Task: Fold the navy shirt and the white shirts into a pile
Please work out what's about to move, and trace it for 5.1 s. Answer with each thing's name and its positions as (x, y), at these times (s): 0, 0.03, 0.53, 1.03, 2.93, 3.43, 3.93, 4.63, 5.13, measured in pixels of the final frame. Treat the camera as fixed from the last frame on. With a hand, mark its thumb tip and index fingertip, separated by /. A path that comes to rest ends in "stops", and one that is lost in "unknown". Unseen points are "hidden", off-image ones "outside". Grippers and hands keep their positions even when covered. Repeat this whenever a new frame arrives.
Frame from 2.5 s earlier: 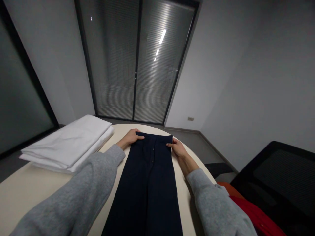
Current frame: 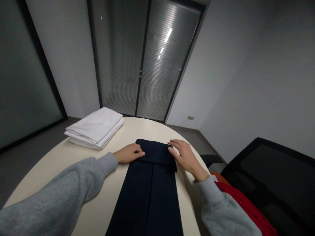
navy shirt: (150, 187) (150, 187) (149, 186) (149, 185) hidden (148, 207) (152, 193) (149, 181) (141, 184)
left hand: (146, 154)/(143, 159) (146, 154)/(143, 159) (150, 152)/(153, 142) (148, 165)/(154, 148) unknown
right hand: (167, 149)/(164, 144) (166, 146)/(164, 140) (148, 152)/(149, 143) (151, 162)/(149, 149) unknown

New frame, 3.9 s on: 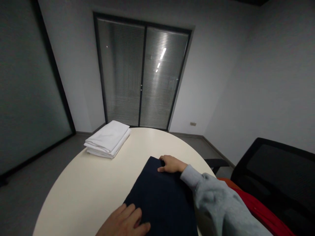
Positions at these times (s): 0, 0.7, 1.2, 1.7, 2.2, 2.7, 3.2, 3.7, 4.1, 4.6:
navy shirt: (161, 199) (157, 187) (150, 188) (144, 192) (150, 194) (148, 194) (147, 196) (157, 183) (179, 153) (183, 150)
left hand: (143, 229)/(148, 224) (176, 230)/(185, 221) unknown
right hand: (159, 171)/(159, 162) (161, 161)/(165, 159) (160, 200)/(157, 200) (162, 207)/(158, 206) (166, 211)/(163, 214) (151, 190)/(152, 171) (154, 184)/(155, 170) (161, 172)/(161, 170) (186, 147)/(187, 145) (175, 140)/(178, 135)

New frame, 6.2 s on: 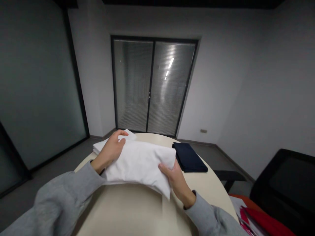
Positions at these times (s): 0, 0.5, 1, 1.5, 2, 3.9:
white shirt: (140, 164) (151, 174) (145, 182) (143, 186) (150, 170) (149, 187)
left hand: (128, 142)/(130, 140) (133, 178)/(141, 167) (137, 136)/(137, 131) (142, 185)/(147, 173) (147, 161)/(148, 155) unknown
right hand: (160, 164)/(165, 151) (169, 167)/(172, 160) (172, 173)/(169, 170) (168, 188)/(165, 179) (162, 168)/(162, 161) (173, 229)/(171, 199)

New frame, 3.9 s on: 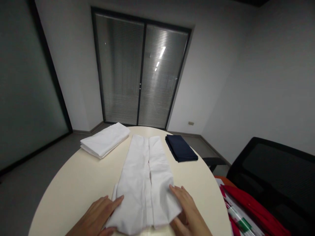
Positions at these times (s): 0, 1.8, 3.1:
white shirt: (147, 180) (143, 199) (147, 172)
right hand: (172, 215)/(169, 189) outside/(183, 210) (155, 147)/(153, 145)

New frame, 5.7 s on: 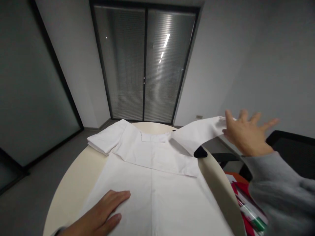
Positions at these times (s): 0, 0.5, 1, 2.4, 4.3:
white shirt: (153, 184) (152, 184) (146, 179) (155, 172) (147, 188)
left hand: (114, 221)/(127, 198) (146, 171)/(148, 161) unknown
right hand: (213, 119)/(213, 114) (159, 165)/(156, 158) (160, 166)/(156, 160) (158, 167)/(156, 163) (155, 163)/(154, 158)

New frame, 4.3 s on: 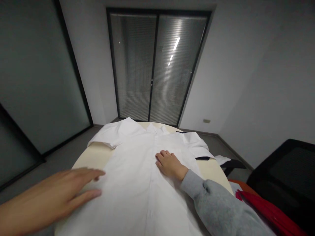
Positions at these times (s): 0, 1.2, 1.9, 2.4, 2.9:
white shirt: (148, 180) (156, 169) (156, 156) (156, 158) (156, 159)
right hand: (157, 159)/(157, 154) (159, 134)/(161, 131) (166, 128)/(165, 125) (158, 130)/(158, 127) (162, 127)/(162, 127)

